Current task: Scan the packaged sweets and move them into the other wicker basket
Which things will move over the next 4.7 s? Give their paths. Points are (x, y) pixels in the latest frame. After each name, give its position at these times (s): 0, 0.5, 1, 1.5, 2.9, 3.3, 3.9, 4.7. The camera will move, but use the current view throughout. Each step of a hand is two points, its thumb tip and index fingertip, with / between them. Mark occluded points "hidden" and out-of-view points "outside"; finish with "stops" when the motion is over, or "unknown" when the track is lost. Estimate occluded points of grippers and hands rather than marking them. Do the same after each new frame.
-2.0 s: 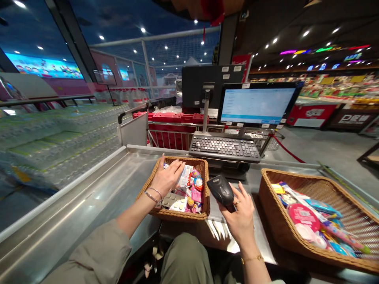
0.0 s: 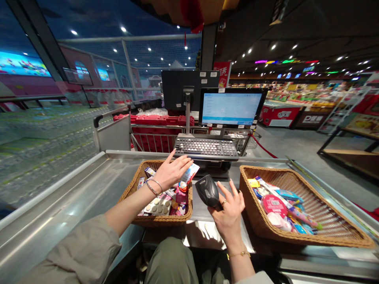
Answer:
black handheld barcode scanner: (208, 190) (208, 191) (215, 188) (236, 187) (329, 201) (278, 192) (219, 182) (200, 188)
flat white and red candy packet: (190, 173) (191, 173) (195, 172) (210, 172) (280, 202) (283, 205) (287, 209) (287, 209)
left hand: (184, 172)/(194, 163) (183, 171)/(194, 163) (189, 172)/(199, 162) (203, 176)/(214, 160) (288, 196)/(282, 168) (249, 189)/(244, 168) (189, 187)/(187, 171) (166, 193)/(173, 186)
right hand: (212, 203)/(212, 192) (211, 202)/(212, 193) (217, 200)/(219, 191) (234, 197)/(239, 191) (311, 204)/(326, 205) unknown

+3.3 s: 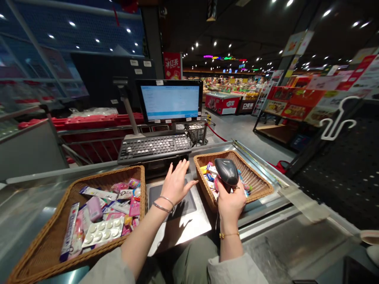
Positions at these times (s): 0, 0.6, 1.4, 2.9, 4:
black handheld barcode scanner: (217, 177) (167, 184) (151, 196) hidden (150, 195)
long white and blue candy stick pack: (120, 207) (120, 207) (120, 207) (117, 213) (97, 201)
left hand: (196, 181)/(190, 162) (137, 199)/(132, 182) (115, 213)/(125, 201) (116, 215)/(116, 207) (84, 207)/(85, 200)

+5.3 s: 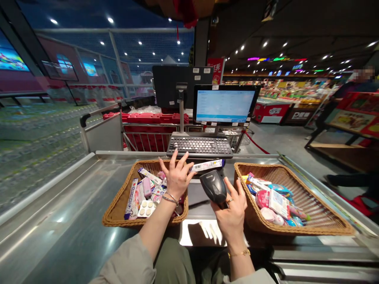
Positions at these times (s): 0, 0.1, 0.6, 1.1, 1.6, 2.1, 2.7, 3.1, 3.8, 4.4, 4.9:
black handheld barcode scanner: (213, 185) (213, 185) (213, 187) (213, 187) (217, 186) (228, 186) (250, 188) (272, 190) (316, 199) (334, 208) (282, 196)
long white and blue candy stick pack: (207, 166) (208, 165) (209, 164) (210, 164) (211, 164) (216, 165) (228, 167) (239, 169) (264, 178) (273, 188) (282, 198)
right hand: (215, 198)/(216, 192) (215, 197)/(216, 192) (214, 198)/(216, 193) (214, 198)/(216, 193) (218, 197)/(220, 192) (227, 197)/(230, 190) (247, 199)/(259, 186) (263, 199)/(279, 191) (304, 201)/(326, 204) (319, 208)/(326, 213) unknown

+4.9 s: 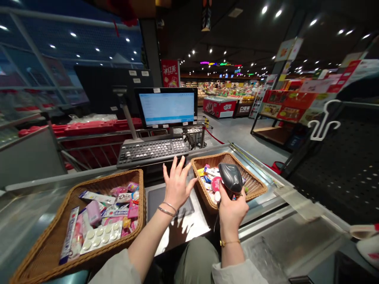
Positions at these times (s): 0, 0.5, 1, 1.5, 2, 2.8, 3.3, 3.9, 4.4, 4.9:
black handheld barcode scanner: (218, 181) (183, 183) (154, 192) (142, 198) (142, 198) (149, 196) (152, 192) (155, 192) (154, 196) (151, 199)
long white and blue candy stick pack: (227, 181) (235, 187) stops
small pink candy case: (94, 212) (94, 212) (94, 212) (94, 212) (94, 212) (99, 219) (105, 204) (122, 191) (128, 184) (127, 183)
left hand: (195, 177)/(192, 164) (151, 197)/(145, 181) (103, 215)/(107, 195) (80, 220)/(95, 203) (88, 219)/(96, 208) (94, 220)/(94, 215) (99, 208)/(97, 204) (116, 196)/(114, 192) (121, 188)/(120, 182) (118, 187)/(119, 181)

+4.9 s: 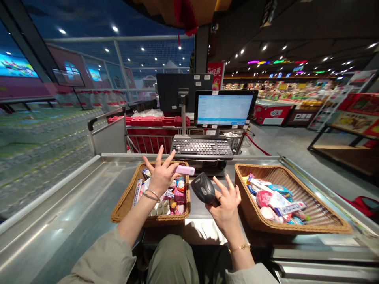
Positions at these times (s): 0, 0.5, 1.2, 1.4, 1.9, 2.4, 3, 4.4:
black handheld barcode scanner: (204, 189) (204, 188) (204, 188) (206, 187) (214, 186) (230, 185) (248, 185) (279, 191)
small pink candy case: (185, 170) (185, 170) (185, 170) (186, 170) (192, 169) (205, 170) (216, 171) (239, 174)
left hand: (178, 171)/(179, 166) (178, 170)/(180, 166) (178, 171)/(180, 166) (179, 171)/(181, 166) (186, 170)/(187, 164) (199, 172)/(199, 165) (211, 174)/(211, 166) (236, 178)/(234, 170)
right hand: (210, 199)/(207, 191) (211, 199)/(208, 191) (211, 199)/(208, 190) (212, 198)/(210, 189) (218, 198)/(218, 189) (231, 197)/(234, 187) (246, 196)/(254, 185) (270, 197)/(282, 196)

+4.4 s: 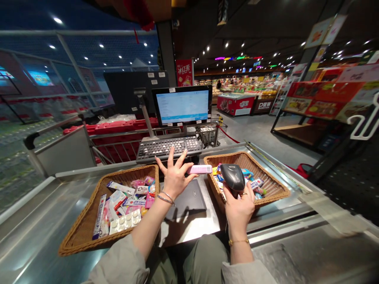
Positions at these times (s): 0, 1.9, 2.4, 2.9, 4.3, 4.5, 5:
black handheld barcode scanner: (233, 177) (236, 176) (192, 180) (169, 189) stops
small pink candy case: (200, 169) (222, 169) stops
blister pack of round white milk tablets: (126, 222) (126, 222) (126, 222) (126, 222) (131, 224) (128, 219) (115, 225)
left hand: (196, 173)/(193, 166) (194, 176)/(193, 165) (152, 193)/(151, 181) (129, 202)/(130, 190) (125, 230)/(125, 219) (122, 223)/(119, 221) (118, 212)/(124, 209)
right hand: (225, 184)/(236, 181) (228, 182)/(237, 181) (187, 190)/(194, 184) (167, 200)/(171, 196) stops

